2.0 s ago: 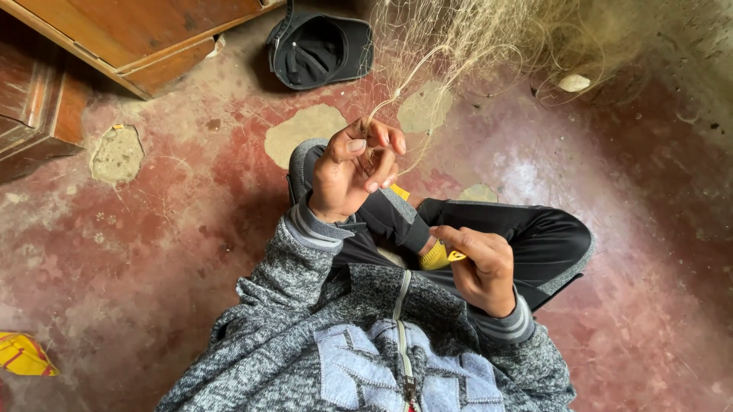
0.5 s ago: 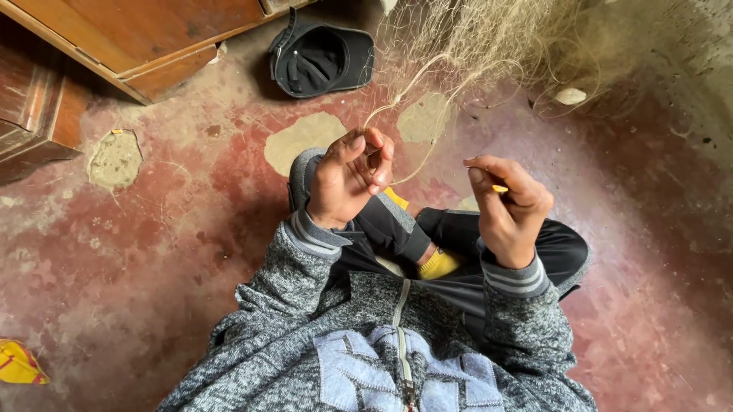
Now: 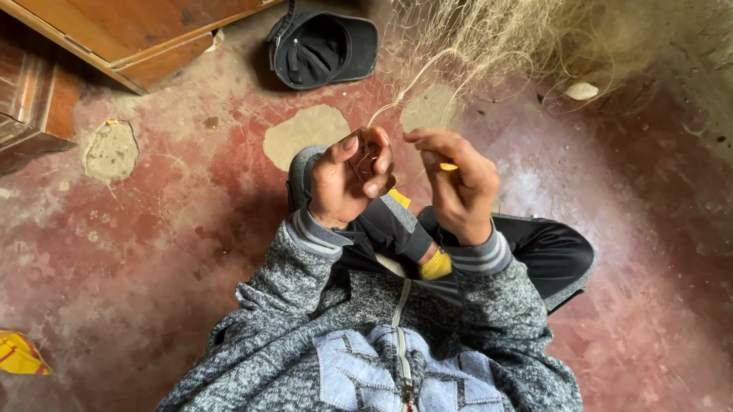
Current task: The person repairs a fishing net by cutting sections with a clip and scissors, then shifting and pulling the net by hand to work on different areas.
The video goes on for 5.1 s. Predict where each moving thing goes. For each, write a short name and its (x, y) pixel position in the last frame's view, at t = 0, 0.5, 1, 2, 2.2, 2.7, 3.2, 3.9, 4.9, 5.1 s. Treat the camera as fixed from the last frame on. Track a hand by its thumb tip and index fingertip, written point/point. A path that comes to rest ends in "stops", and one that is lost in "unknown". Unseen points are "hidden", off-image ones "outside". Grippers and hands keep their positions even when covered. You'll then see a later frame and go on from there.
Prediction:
tangled beige fishing net: (487, 40) (480, 29) (494, 27) (534, 26) (553, 11) (572, 10) (622, 29) (585, 41) (582, 25) (580, 24)
yellow netting needle: (449, 167) (453, 168) (455, 171) (540, 152) (518, 131) (557, 134) (635, 169) (614, 139) (637, 136) (633, 139)
left hand: (353, 139)/(384, 140) (358, 124)/(389, 121) (375, 119)/(393, 118) (447, 140)/(454, 126) (446, 143)/(461, 124) (442, 129)/(462, 130) (504, 65)/(511, 71) (412, 89)/(417, 95) (416, 108)/(402, 108) (415, 112)/(401, 112)
right hand: (422, 145)/(414, 145) (435, 152)/(429, 148) (447, 153)/(437, 150) (534, 135)/(516, 136) (509, 118)/(499, 123) (559, 117)/(545, 120) (636, 161)/(628, 157) (617, 127)/(610, 126) (645, 121)/(634, 118) (638, 124)/(631, 121)

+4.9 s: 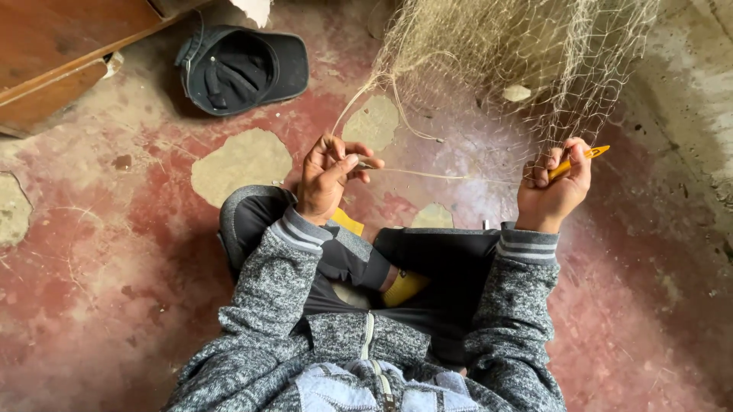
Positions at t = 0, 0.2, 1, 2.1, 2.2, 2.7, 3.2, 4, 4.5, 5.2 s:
tangled beige fishing net: (515, 59) (513, 58) (498, 70) (467, 68) (471, 69) (522, 78) (521, 81) (538, 79) (536, 83) (525, 84)
yellow netting needle: (576, 161) (569, 162) (521, 194) (450, 186) (448, 174) (590, 224) (572, 212) (568, 207) (577, 222) (567, 230)
left hand: (355, 156)/(340, 156) (354, 161)/(339, 162) (346, 141)/(382, 119) (378, 180)/(407, 182) (374, 179)/(402, 180) (331, 151)/(348, 140) (337, 139)/(378, 125) (335, 152)/(360, 139) (305, 154)/(314, 166) (305, 172)/(308, 190)
right hand: (582, 147)/(572, 144) (575, 148)/(568, 144) (507, 165)/(495, 163) (431, 154)/(406, 138) (428, 139)/(402, 115) (548, 178)/(545, 152) (556, 176)/(544, 144) (555, 161)/(531, 165) (563, 172)/(537, 182) (564, 179)/(535, 193)

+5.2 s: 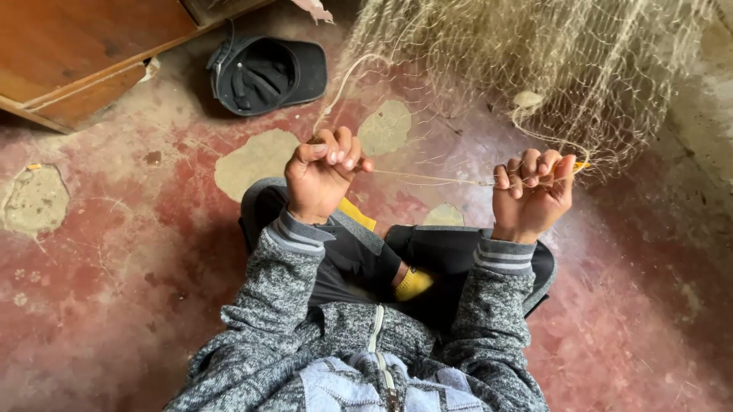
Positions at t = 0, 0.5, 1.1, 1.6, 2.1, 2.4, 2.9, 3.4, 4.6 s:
tangled beige fishing net: (533, 63) (526, 63) (518, 60) (524, 66) (508, 60) (456, 53) (444, 55) (453, 52) (461, 31)
yellow netting needle: (568, 168) (573, 167) (568, 166) (571, 169) (562, 167) (508, 173) (448, 177) (404, 181) (404, 181)
left hand: (325, 147)/(327, 164) (327, 131)/(351, 117) (317, 124)/(328, 132) (365, 146)/(376, 134) (382, 151)/(387, 149) (388, 141)/(392, 136) (366, 112)/(376, 112) (393, 129)/(396, 126) (396, 116)/(401, 113)
right hand: (573, 160)/(545, 174) (576, 159)/(548, 171) (574, 152)/(546, 168) (583, 156)/(553, 171) (574, 152)/(548, 142) (502, 169)/(490, 171) (424, 205)/(430, 208) (584, 229)/(581, 223) (591, 261)/(612, 261)

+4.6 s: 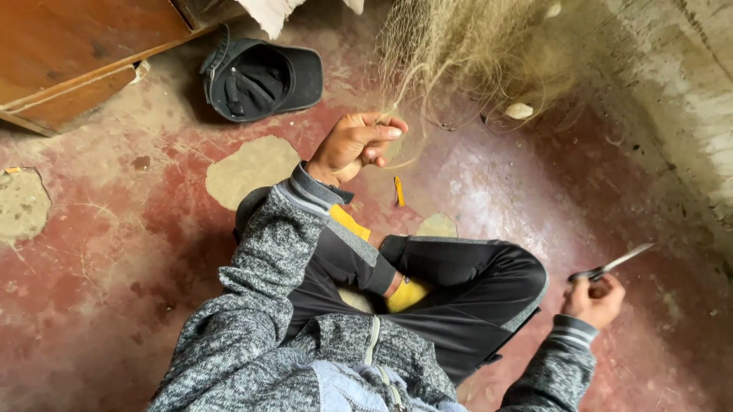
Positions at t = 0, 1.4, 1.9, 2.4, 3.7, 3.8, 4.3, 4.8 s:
black-handled scissors: (605, 268) (391, 161) (394, 161) (406, 154) (405, 173) stops
left hand: (397, 132)/(402, 130) (385, 123)/(389, 121) (386, 126)/(391, 120) (385, 125)/(391, 118) (380, 129)/(390, 126) (380, 130)/(390, 127) (376, 136)/(387, 140) (370, 138)/(379, 150)
right hand: (582, 274)/(602, 275) (384, 184)/(390, 162) (387, 182)/(390, 162) (392, 181)/(394, 162) (412, 207)/(391, 198) (410, 206)/(391, 197) (413, 208)/(397, 201) (417, 208)/(396, 204)

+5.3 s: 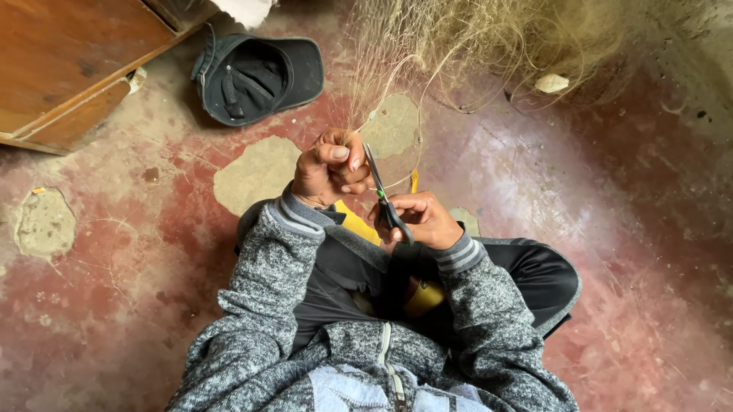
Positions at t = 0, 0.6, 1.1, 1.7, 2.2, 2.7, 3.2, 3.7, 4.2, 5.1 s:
tangled beige fishing net: (464, 40) (462, 39) (457, 39) (459, 38) (459, 38) (462, 37) (458, 37) (447, 37) (454, 40) (447, 51)
black-handled scissors: (381, 195) (383, 193) (402, 179) (400, 182) (397, 184) (394, 187) (423, 168) (419, 185) (420, 243) (383, 279)
left hand: (345, 155)/(354, 168) (347, 155)/(354, 167) (346, 134)/(348, 160) (349, 137)/(351, 166) (350, 139)/(350, 165) (351, 139)/(351, 167) (348, 138)/(352, 162) (352, 133)/(370, 117) (372, 151)/(389, 144) (372, 179)/(404, 174)
right hand: (385, 241)/(374, 227) (384, 230)/(379, 213) (412, 203)/(418, 179) (414, 201)/(419, 178) (412, 203)/(415, 180) (407, 201)/(412, 181) (431, 192)/(438, 173) (422, 211)/(412, 171) (432, 243)/(418, 206) (423, 273)/(409, 237)

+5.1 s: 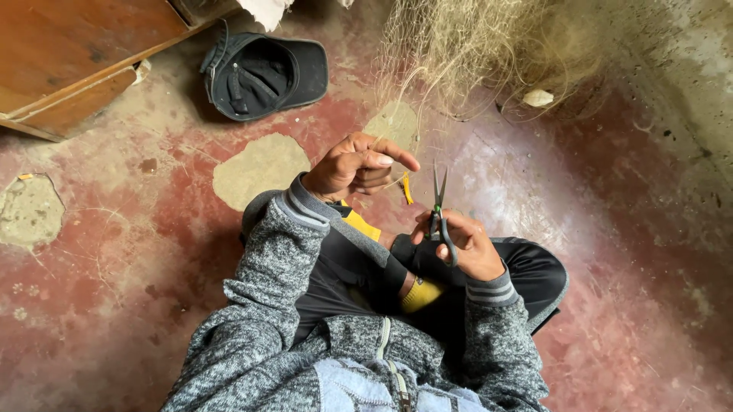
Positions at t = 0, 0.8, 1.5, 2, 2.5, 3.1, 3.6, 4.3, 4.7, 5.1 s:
tangled beige fishing net: (464, 48) (469, 50) (467, 53) (473, 52) (466, 52) (456, 51) (464, 57) (470, 65) (472, 75) (472, 75)
black-handled scissors: (438, 212) (450, 218) (444, 233) (463, 211) (456, 192) stops
left hand: (388, 164)/(417, 161) (388, 171)/(416, 166) (384, 173)/(412, 170) (375, 152)/(398, 128) (364, 140)/(377, 134) (362, 149)/(372, 151) (366, 166)/(378, 165) (363, 137)/(369, 143) (384, 164)/(388, 147) (387, 161)/(395, 158)
right hand: (433, 254)/(417, 223) (456, 259)/(427, 230) (441, 273)/(425, 242) (458, 210)/(476, 207) (427, 170)/(431, 172) (413, 157)/(405, 152) (417, 188)/(407, 180) (419, 189)/(431, 171) (416, 200)/(431, 173) (415, 207)/(430, 178)

